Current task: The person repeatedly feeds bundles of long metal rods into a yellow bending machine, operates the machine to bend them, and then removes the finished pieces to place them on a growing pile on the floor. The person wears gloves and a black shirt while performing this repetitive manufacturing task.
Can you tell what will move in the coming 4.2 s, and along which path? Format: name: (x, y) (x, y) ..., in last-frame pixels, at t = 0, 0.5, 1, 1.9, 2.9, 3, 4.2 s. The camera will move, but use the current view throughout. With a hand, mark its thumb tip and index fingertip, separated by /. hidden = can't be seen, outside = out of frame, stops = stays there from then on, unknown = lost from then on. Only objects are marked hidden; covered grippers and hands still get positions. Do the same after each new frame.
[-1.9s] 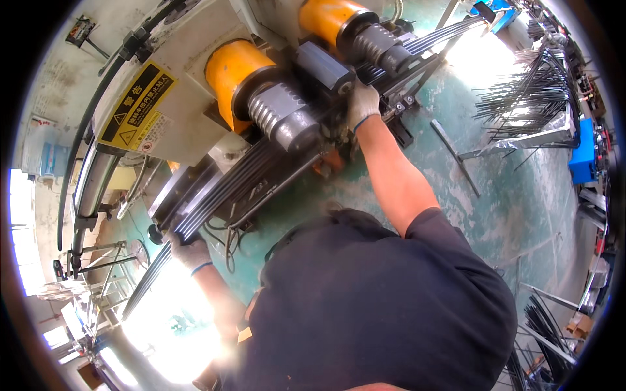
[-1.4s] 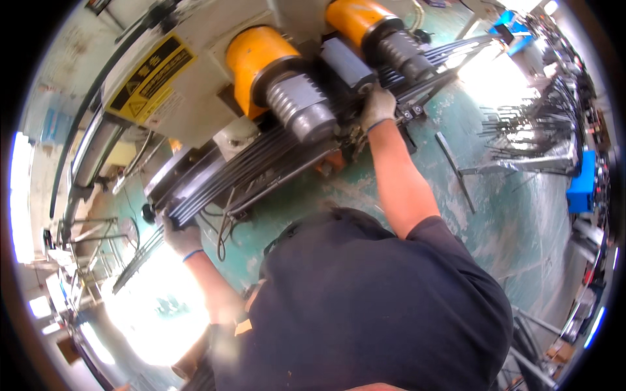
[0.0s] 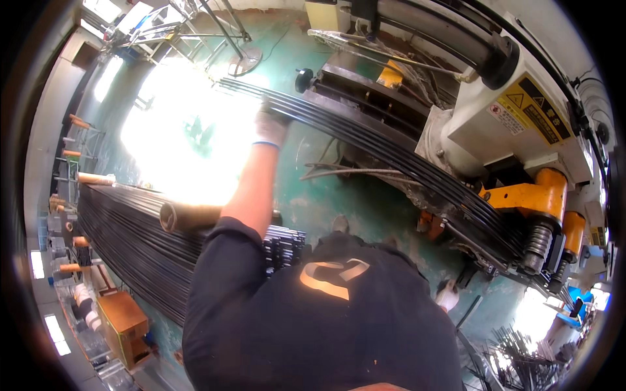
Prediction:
bundle of black metal rods: (518, 248) (514, 246) (520, 239) (499, 270) (529, 253) (532, 255) (538, 248)
left hand: (263, 95)/(277, 93) (217, 83)/(224, 81) (220, 82)/(231, 80) (351, 184)/(361, 185) (364, 139)/(382, 140) (371, 143)/(385, 138) unknown
right hand: (453, 279)/(447, 283) (445, 293)/(438, 298) (443, 289)/(440, 289) (452, 273)/(452, 269) (509, 280)/(508, 277) (515, 279)/(513, 275) (547, 253)/(546, 248)

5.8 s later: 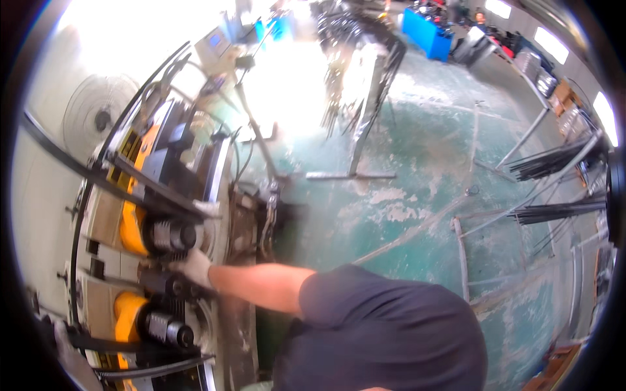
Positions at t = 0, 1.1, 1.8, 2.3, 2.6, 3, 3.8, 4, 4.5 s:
bundle of black metal rods: (176, 269) (184, 286) (186, 284) (304, 203) (396, 109) (393, 52) hidden hidden hidden
right hand: (173, 265)/(174, 254) (182, 275)/(181, 273) (180, 270)/(181, 267) (294, 213)/(294, 212) (385, 105)/(389, 107) (389, 48)/(391, 45) (368, 190)/(366, 182) (350, 300)/(335, 300) outside

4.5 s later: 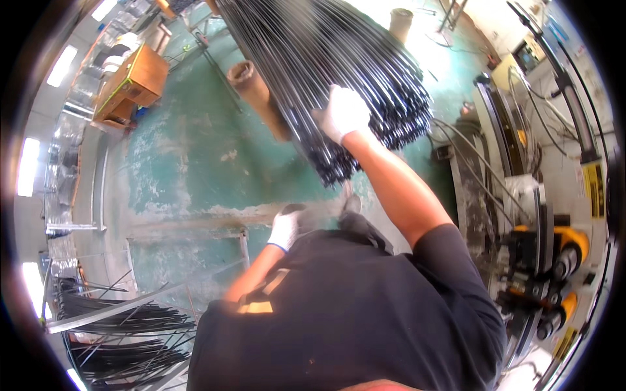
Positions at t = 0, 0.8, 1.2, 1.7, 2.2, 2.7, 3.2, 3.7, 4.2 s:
bundle of black metal rods: hidden hidden (302, 73) (304, 76) (321, 81) (360, 173) (453, 228) (522, 269) (541, 271)
left hand: (303, 215)/(304, 205) (284, 141)/(286, 137) (270, 146)/(274, 142) (268, 145)/(272, 140) (280, 122)/(284, 119) (316, 70)/(324, 75) (418, 45)/(422, 46) (522, 111)/(530, 118) (530, 114)/(532, 125)
right hand: (319, 111)/(337, 91) (309, 81)/(320, 79) (302, 84)/(317, 83) (304, 86)/(316, 82) (320, 92)/(343, 97) (405, 290)/(419, 294) (456, 360)/(460, 366) (504, 331)/(507, 325) (531, 317)/(533, 311)

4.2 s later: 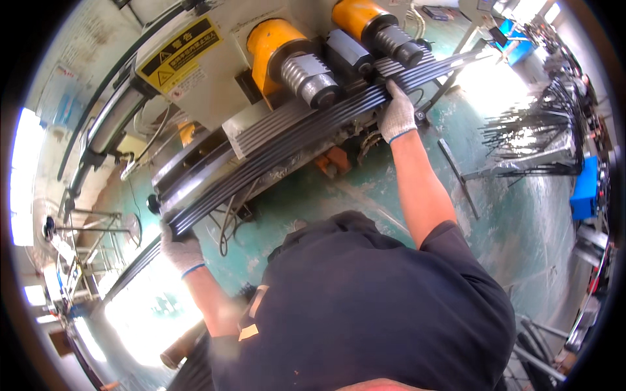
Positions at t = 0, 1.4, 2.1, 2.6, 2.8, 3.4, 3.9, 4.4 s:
bundle of black metal rods: (335, 117) (353, 92) (322, 99) (328, 99) (318, 97) (283, 113) (350, 84) (404, 86)
left hand: (160, 224)/(168, 212) (163, 206)/(169, 193) (162, 202)/(171, 188) (119, 263)/(121, 258) (114, 266)/(115, 263) (116, 266)/(116, 259) (109, 272)/(115, 262) (188, 245)/(190, 239)
right hand: (393, 81)/(382, 80) (390, 110)/(386, 101) (385, 144)/(381, 143) (366, 193)/(365, 200) (366, 194)/(364, 202) (347, 185)/(349, 190) (350, 194)/(351, 200) (352, 165)/(353, 171)

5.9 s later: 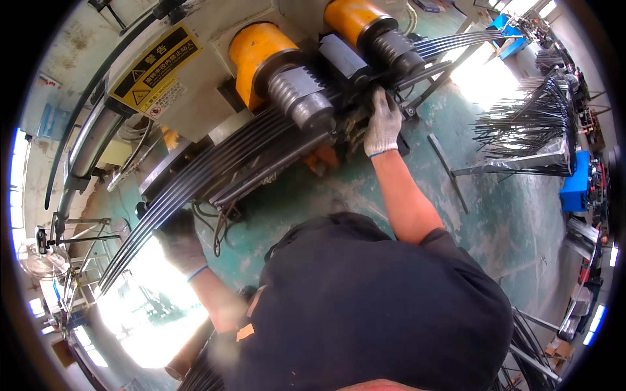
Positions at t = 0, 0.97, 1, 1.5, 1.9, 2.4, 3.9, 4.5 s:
bundle of black metal rods: (347, 92) (363, 93) (363, 93) (369, 94) (369, 94) (370, 95) (361, 88) (367, 85)
right hand: (379, 91)/(374, 87) (359, 64)/(364, 61) (360, 64)/(364, 61) (360, 67)/(361, 63) (362, 65)/(361, 60) (362, 65)/(362, 61) (348, 83)/(348, 77) (352, 75)/(351, 72)

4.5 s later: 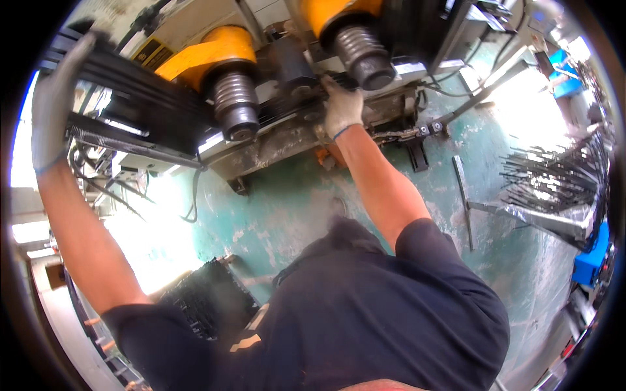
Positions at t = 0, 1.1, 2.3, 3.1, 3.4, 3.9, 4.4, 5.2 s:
bundle of black metal rods: (311, 95) (584, 232) hidden hidden hidden hidden hidden hidden
bundle of black metal rods: hidden hidden hidden hidden (200, 360) (202, 364) (244, 363) (251, 290)
left hand: (76, 65)/(89, 35) (469, 243)/(469, 237) (311, 361)/(308, 358) (283, 368)/(281, 366) (261, 377)/(259, 374) (246, 378)/(245, 374) (203, 366)/(203, 361) (164, 330)/(162, 323)
right hand: (325, 79)/(330, 74) (589, 223)/(590, 223) (279, 336)/(267, 324) (213, 361)/(212, 357) (208, 365)/(209, 360) (207, 366)/(209, 361) (326, 344)/(331, 342) (350, 232)/(337, 213)

